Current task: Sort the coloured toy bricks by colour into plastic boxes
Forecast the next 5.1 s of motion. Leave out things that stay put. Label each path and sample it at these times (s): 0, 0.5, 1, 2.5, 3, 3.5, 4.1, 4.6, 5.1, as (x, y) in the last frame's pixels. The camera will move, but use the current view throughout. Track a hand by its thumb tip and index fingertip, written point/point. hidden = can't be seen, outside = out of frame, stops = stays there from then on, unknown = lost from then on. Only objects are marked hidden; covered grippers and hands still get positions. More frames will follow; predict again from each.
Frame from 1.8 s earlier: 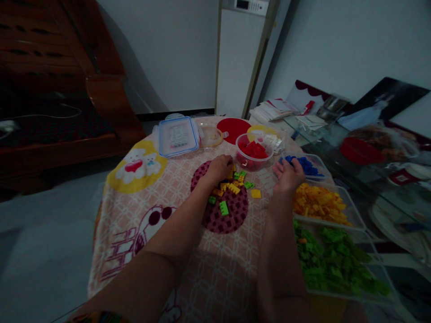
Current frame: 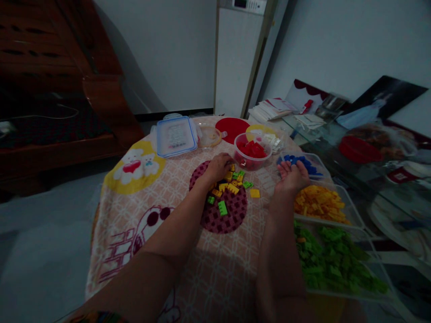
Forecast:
small blue brick: hidden (224, 168) (241, 162) hidden hidden hidden hidden hidden hidden
small blue brick: hidden hidden hidden hidden hidden (234, 164) (276, 159) hidden hidden
left hand: (230, 166)/(234, 164) (228, 161)/(230, 159) (243, 162)/(237, 159) (216, 176)/(218, 169) (217, 172)/(220, 167) (236, 162)/(237, 158) (216, 166)/(214, 166) (215, 180)/(214, 179) (215, 184)/(215, 181)
right hand: (294, 163)/(298, 160) (290, 158)/(293, 156) (242, 164)/(241, 160) (294, 166)/(305, 165) (291, 162)/(297, 158) (252, 157)/(251, 157) (278, 156)/(279, 157) (294, 161)/(306, 160) (282, 158)/(283, 157)

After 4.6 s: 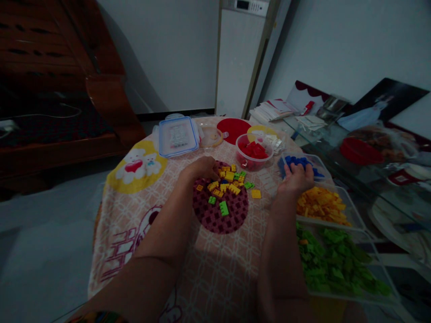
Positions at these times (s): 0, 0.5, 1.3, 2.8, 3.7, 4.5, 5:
blue brick: (223, 181) (223, 181) (223, 181) hidden (242, 163) (266, 159) hidden
left hand: (216, 181)/(215, 180) (216, 185)/(216, 182) (227, 161)/(224, 161) (224, 180)/(225, 179) (245, 161)/(241, 158) (247, 162)/(247, 161) (244, 161)/(245, 161)
right hand: (295, 162)/(307, 161) (283, 159)/(284, 158) (261, 155)/(261, 158) (295, 163)/(302, 161) (249, 157)/(247, 158) (267, 155)/(270, 159) (294, 165)/(300, 161)

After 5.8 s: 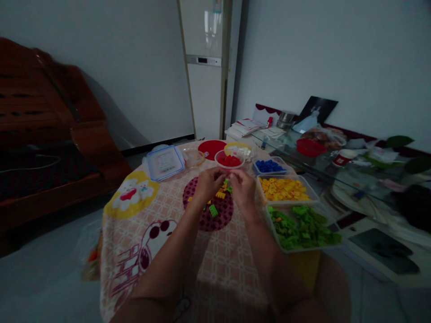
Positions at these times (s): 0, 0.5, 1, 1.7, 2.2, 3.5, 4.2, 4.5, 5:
left hand: (224, 177)/(225, 179) (234, 200)/(239, 195) (237, 202)/(240, 192) (238, 204)/(241, 194) (241, 198)/(243, 195) (254, 191)/(252, 180) (221, 183)/(219, 182) (225, 194)/(224, 185) (226, 195)/(224, 188)
right hand: (232, 175)/(227, 174) (234, 221)/(233, 222) (236, 221)/(234, 226) (286, 197)/(282, 201) (279, 203)/(273, 204) (269, 202)/(266, 206) stops

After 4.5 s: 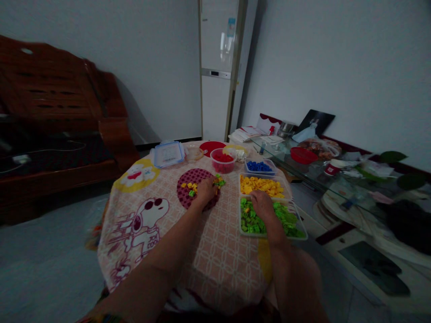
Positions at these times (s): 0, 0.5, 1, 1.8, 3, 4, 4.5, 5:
left hand: (215, 186)/(216, 179) (215, 187)/(215, 181) (213, 187)/(214, 182) (238, 182)/(242, 175) (218, 187)/(220, 188) (242, 183)/(244, 177) (222, 185)/(222, 178) (225, 184)/(224, 180)

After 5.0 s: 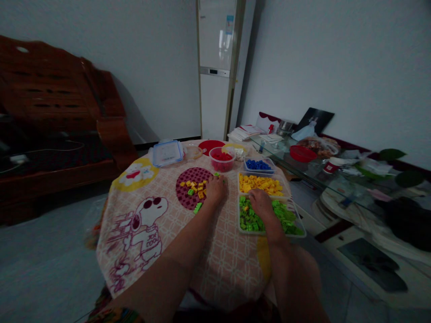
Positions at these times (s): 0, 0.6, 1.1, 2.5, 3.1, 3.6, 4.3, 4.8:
small yellow brick: hidden hidden hidden (220, 184) (246, 180) hidden hidden hidden
left hand: (225, 183)/(224, 179) (226, 184)/(232, 176) (228, 183)/(235, 175) (223, 183)/(226, 179) (244, 183)/(249, 177) (217, 187)/(219, 184) (217, 189)/(220, 183) (215, 187)/(216, 185)

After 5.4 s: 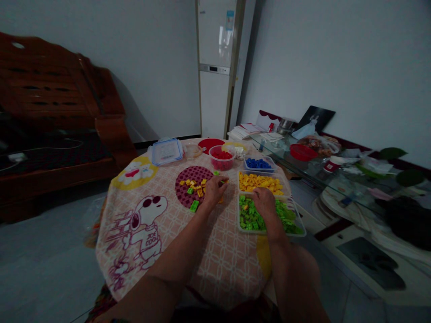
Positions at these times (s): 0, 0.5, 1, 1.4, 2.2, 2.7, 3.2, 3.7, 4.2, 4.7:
left hand: (225, 184)/(228, 180) (227, 185)/(232, 176) (209, 187)/(210, 186) (208, 190)/(210, 189) (236, 186)/(238, 181) (218, 182)/(221, 180) (221, 195)/(220, 197) (236, 182)/(233, 184) (238, 191)/(241, 191) (236, 192)/(240, 191)
right hand: (255, 193)/(252, 197) (255, 193)/(252, 197) (255, 194)/(252, 197) (255, 193)/(252, 196) (255, 193)/(252, 197) (254, 193)/(253, 197) (255, 193)/(253, 197) (255, 193)/(252, 197) (248, 188)/(244, 185) (240, 192)/(241, 189)

